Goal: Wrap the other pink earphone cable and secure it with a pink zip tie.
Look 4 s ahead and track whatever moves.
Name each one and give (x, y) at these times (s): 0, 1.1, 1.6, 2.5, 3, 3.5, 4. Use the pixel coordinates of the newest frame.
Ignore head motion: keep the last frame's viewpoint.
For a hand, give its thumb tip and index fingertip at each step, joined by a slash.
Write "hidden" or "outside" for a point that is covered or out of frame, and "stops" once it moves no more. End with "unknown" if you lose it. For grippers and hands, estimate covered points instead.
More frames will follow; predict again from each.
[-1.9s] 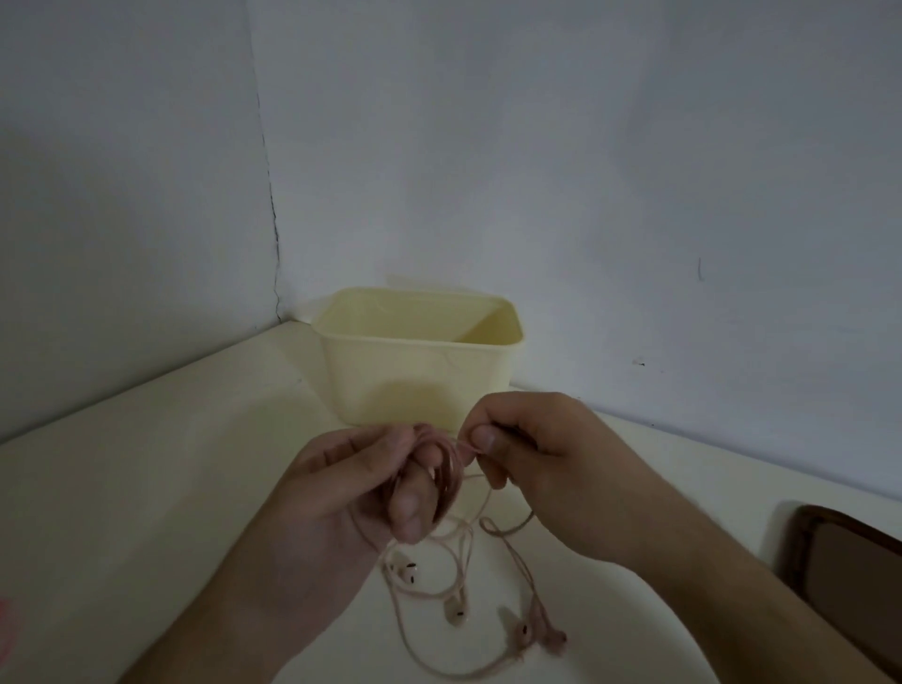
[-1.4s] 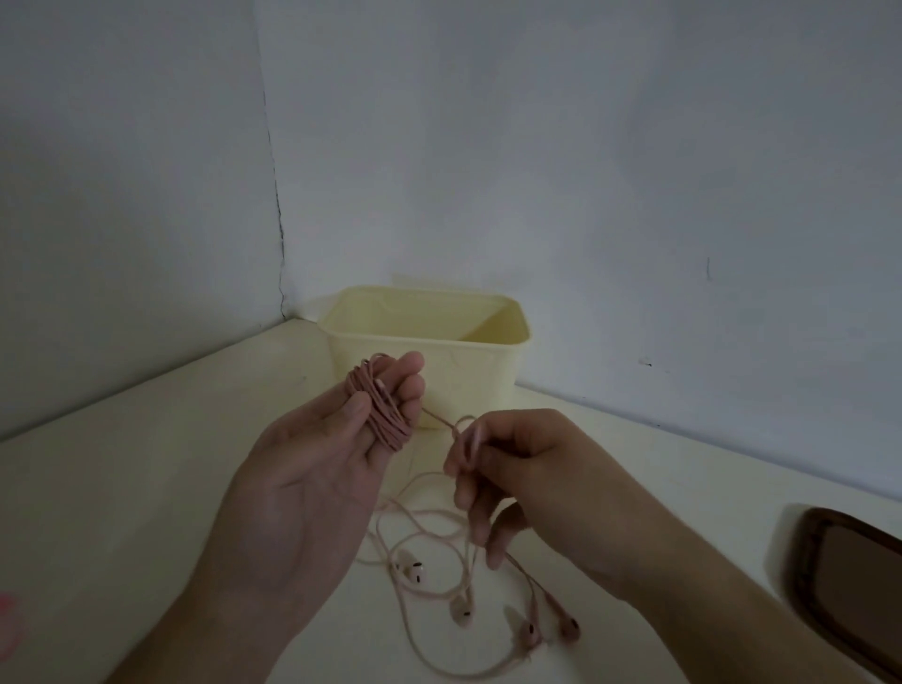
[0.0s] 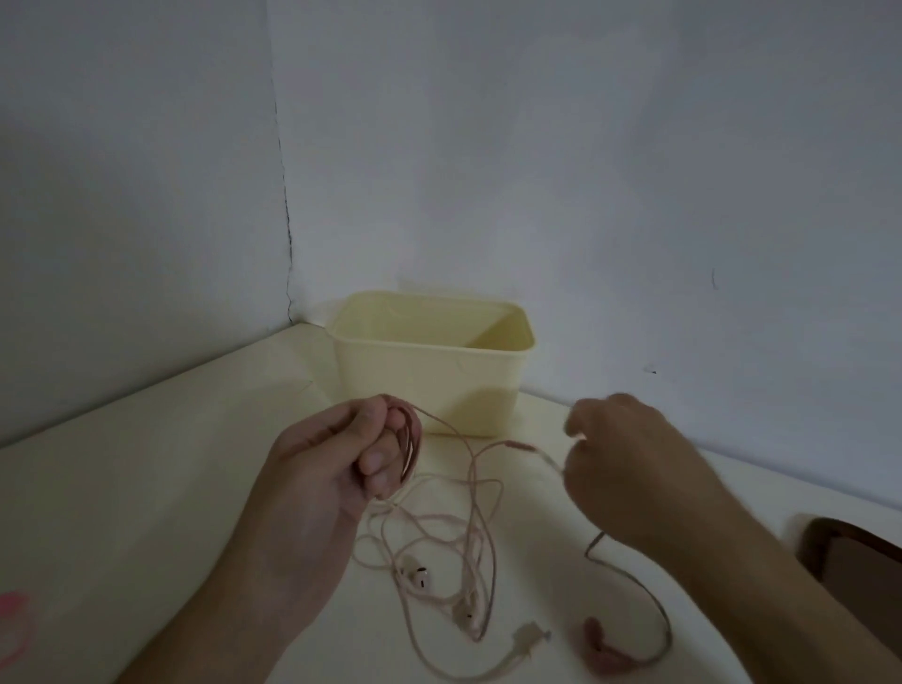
dark pink earphones: (404, 440) (453, 503) (399, 419) (424, 450) (398, 438) (447, 481) (443, 478)
left hand: (384, 410)/(403, 431) (443, 429)/(471, 472) (409, 427)/(424, 387) (398, 410)/(405, 446) (375, 400)/(386, 427) (440, 441)/(428, 487) (440, 436)/(435, 477)
right hand: (583, 448)/(563, 445) (454, 467)/(474, 488) (445, 492)/(461, 516) (505, 434)/(529, 472) (655, 328)/(646, 383) (474, 505)/(409, 418) (484, 427)/(484, 484)

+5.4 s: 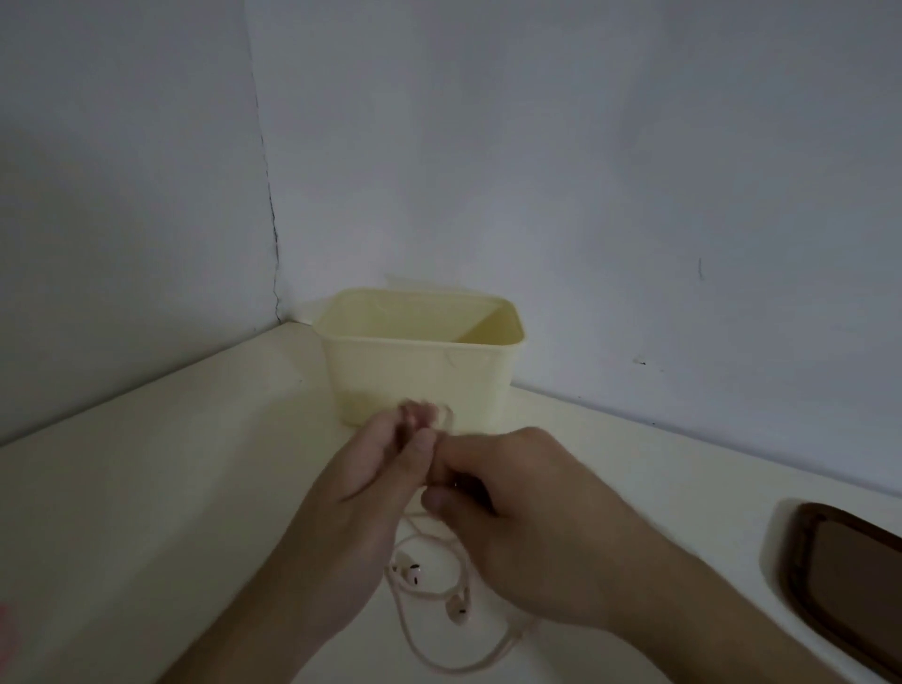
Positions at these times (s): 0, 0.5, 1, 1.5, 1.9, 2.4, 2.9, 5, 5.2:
dark pink earphones: (420, 420) (439, 435) (412, 431) (416, 436) (423, 444) (443, 490) (419, 455) (316, 471) (395, 433)
pink zip tie with round head: hidden hidden outside outside outside outside outside (221, 393) (401, 385)
left hand: (427, 441)/(459, 439) (428, 431)/(438, 454) (396, 421)/(407, 434) (397, 413)/(393, 452) (395, 385)/(423, 450) (429, 438)/(442, 422) (400, 424)/(414, 428) (326, 414)/(334, 409) (382, 395)/(387, 390)
right hand: (430, 490)/(464, 515) (465, 453)/(475, 492) (427, 504)/(394, 477) (434, 452)/(432, 475) (443, 446)/(445, 468) (461, 449)/(459, 463) (445, 451)/(465, 439) (277, 400)/(280, 416) (418, 384)/(431, 417)

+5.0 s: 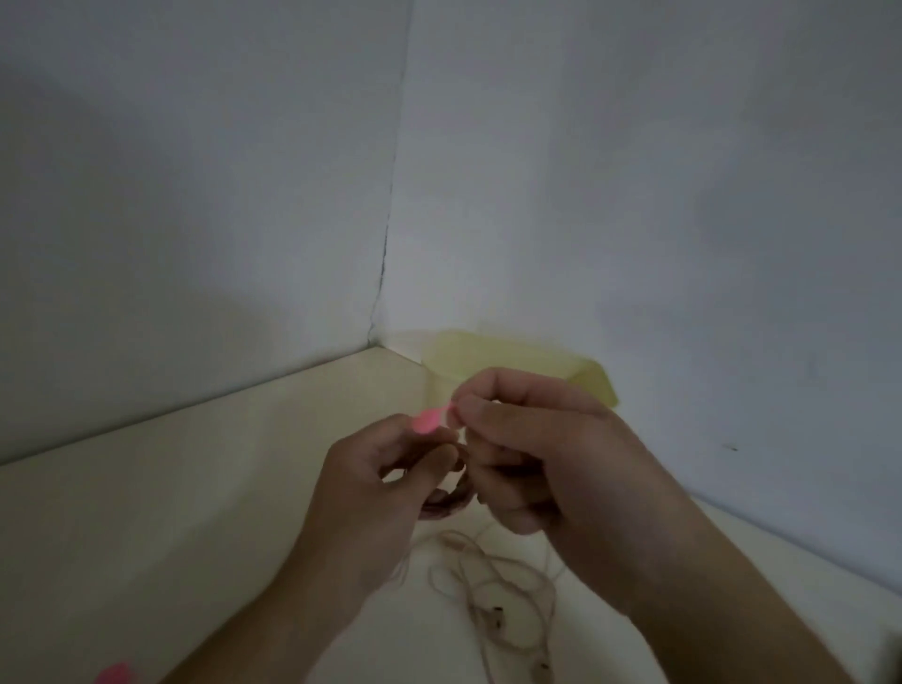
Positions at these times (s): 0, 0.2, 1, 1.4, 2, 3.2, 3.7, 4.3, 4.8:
dark pink earphones: (448, 496) (515, 475) (502, 523) (516, 528) (528, 522) (522, 512) (537, 502) (509, 492) (506, 506)
pink zip tie with round head: (430, 420) (550, 436) (547, 500) (546, 488) hidden (532, 456) (549, 452) (524, 441) (516, 449)
left hand: (459, 446)/(472, 443) (506, 437)/(514, 434) (515, 471)/(525, 466) (525, 482)/(542, 479) (534, 488)/(549, 480) (522, 482)/(524, 474) (549, 484)/(535, 466) (512, 466)/(511, 452) (501, 466)/(506, 458)
right hand: (456, 431)/(463, 447) (557, 437)/(567, 469) (517, 486)/(527, 499) (521, 483)/(527, 449) (545, 484)/(545, 478) (566, 459)/(554, 475) (546, 453)/(566, 454) (524, 490)/(504, 488) (517, 487)/(531, 456)

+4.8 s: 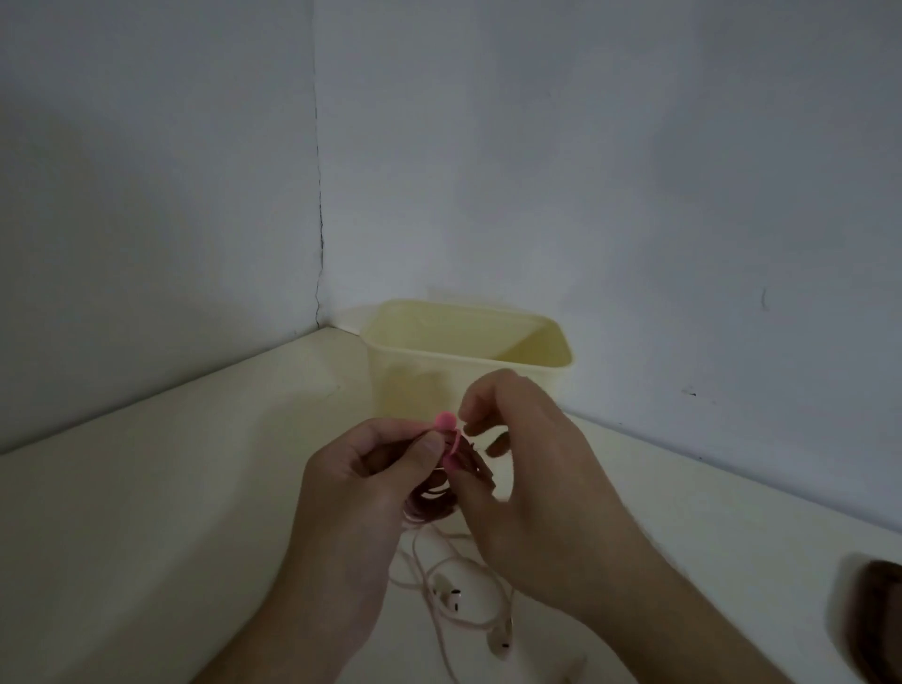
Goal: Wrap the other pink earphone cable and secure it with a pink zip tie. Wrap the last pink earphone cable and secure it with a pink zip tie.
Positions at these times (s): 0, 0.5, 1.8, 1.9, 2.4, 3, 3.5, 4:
dark pink earphones: (444, 487) (441, 482) (466, 483) (468, 480) (512, 420) (457, 370) hidden hidden
pale pink earphones: (462, 592) (462, 592) (462, 592) (462, 592) (462, 592) (462, 592) (462, 592) (442, 590)
pink zip tie with round head: (447, 424) (436, 425) (479, 426) (484, 422) (546, 385) (483, 356) hidden hidden
yellow plastic bin: (465, 364) (465, 364) (465, 364) (465, 364) (465, 364) (491, 402) (476, 406) (487, 395)
left hand: (436, 444)/(441, 435) (446, 444)/(444, 435) (465, 453)/(463, 434) (466, 451)/(465, 436) (437, 387)/(425, 318) (446, 433)/(443, 418) (430, 435)/(447, 387) (373, 476)/(423, 400)
right hand: (453, 465)/(461, 430) (482, 478)/(479, 472) (483, 429)/(480, 435) (488, 422)/(487, 436) (545, 385)/(544, 402) (483, 354)/(478, 353) (575, 403)/(528, 391) (430, 598)/(453, 586)

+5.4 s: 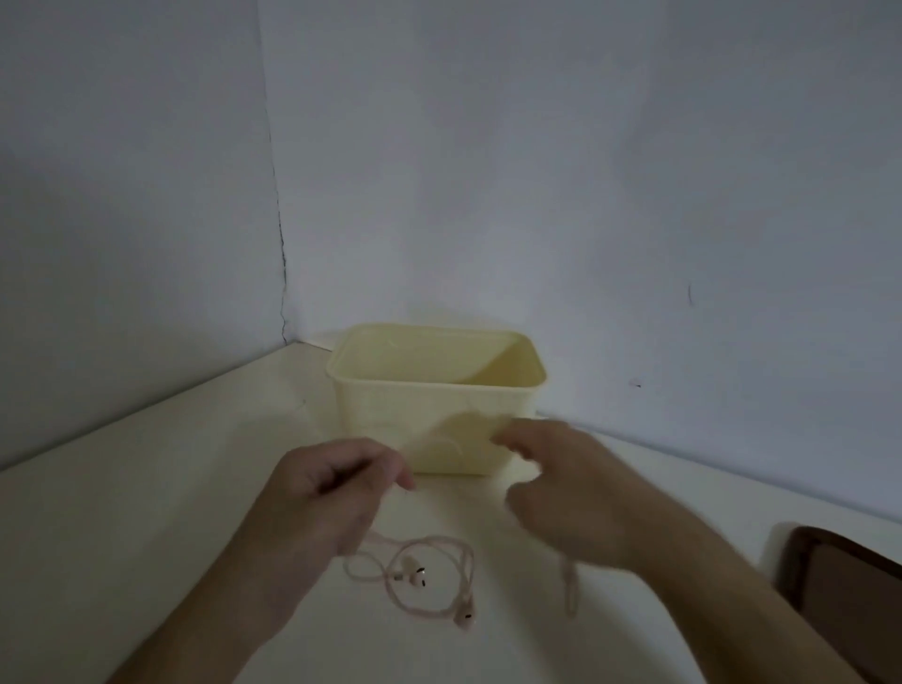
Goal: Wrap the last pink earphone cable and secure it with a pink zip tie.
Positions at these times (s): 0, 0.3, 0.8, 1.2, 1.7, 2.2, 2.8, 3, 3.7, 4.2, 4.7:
pale pink earphones: (420, 564) (429, 561) (424, 529) (391, 575) (406, 546) (383, 548) (388, 550) (387, 547) (405, 519) (437, 436) (429, 418)
left hand: (412, 470)/(406, 492) (425, 492)/(413, 523) (368, 457)/(364, 486) (416, 473)/(426, 509) (409, 488)/(427, 471) (375, 483)/(386, 441) (406, 517)/(419, 450) (399, 525)/(421, 455) (389, 473)/(409, 467) (360, 429)/(325, 478) (362, 439)/(350, 474)
right hand: (517, 491)/(483, 432) (436, 489)/(423, 511) (595, 393)/(627, 423) (401, 521)/(371, 483) (496, 405)/(505, 446) (512, 407)/(519, 448) (482, 419)/(481, 461) (493, 408)/(488, 448) (502, 412)/(492, 443) (567, 372)/(585, 430) (623, 417)/(627, 450)

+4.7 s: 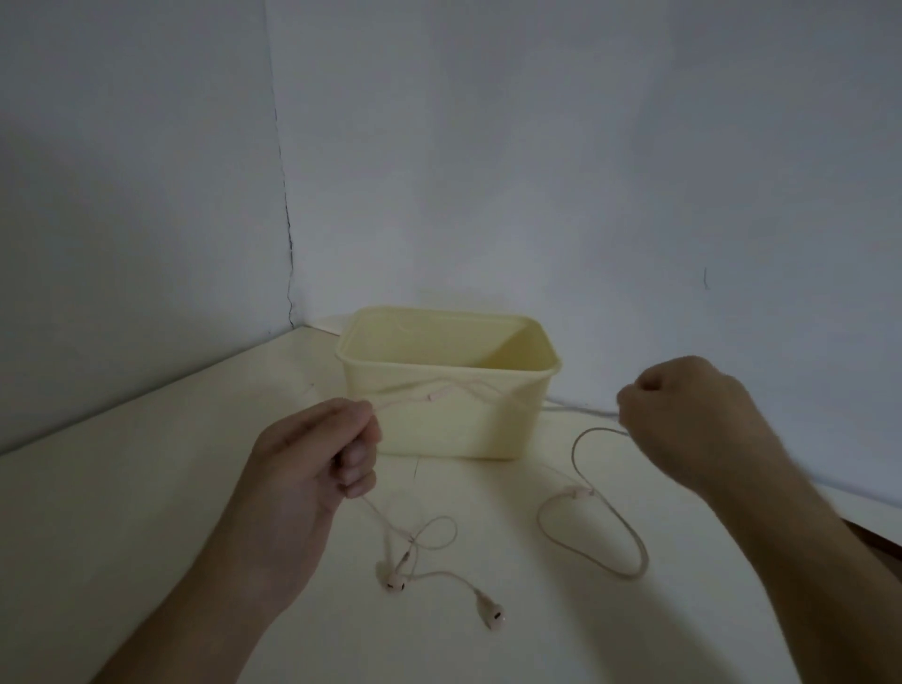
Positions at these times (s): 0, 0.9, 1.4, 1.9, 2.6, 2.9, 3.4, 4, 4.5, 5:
pale pink earphones: (445, 398) (477, 373) (425, 513) (441, 408) (383, 530) (385, 515) (392, 572) (364, 541) (392, 583) (394, 569)
left hand: (374, 420)/(362, 454) (398, 427)/(386, 465) (420, 440)/(448, 426) (325, 424)/(321, 466) (365, 437)/(380, 469) (341, 450)/(342, 488) (447, 453)/(454, 423) (330, 430)/(315, 473) (441, 447)/(460, 501) (404, 430)/(394, 454)
right hand: (637, 401)/(640, 435) (665, 289)/(648, 300) (450, 448)/(439, 474) (588, 366)/(584, 383) (550, 408)/(533, 407) (636, 314)/(653, 369) (455, 469)/(450, 506) (549, 391)/(553, 427) (461, 444)/(466, 469) (507, 379)/(502, 421)

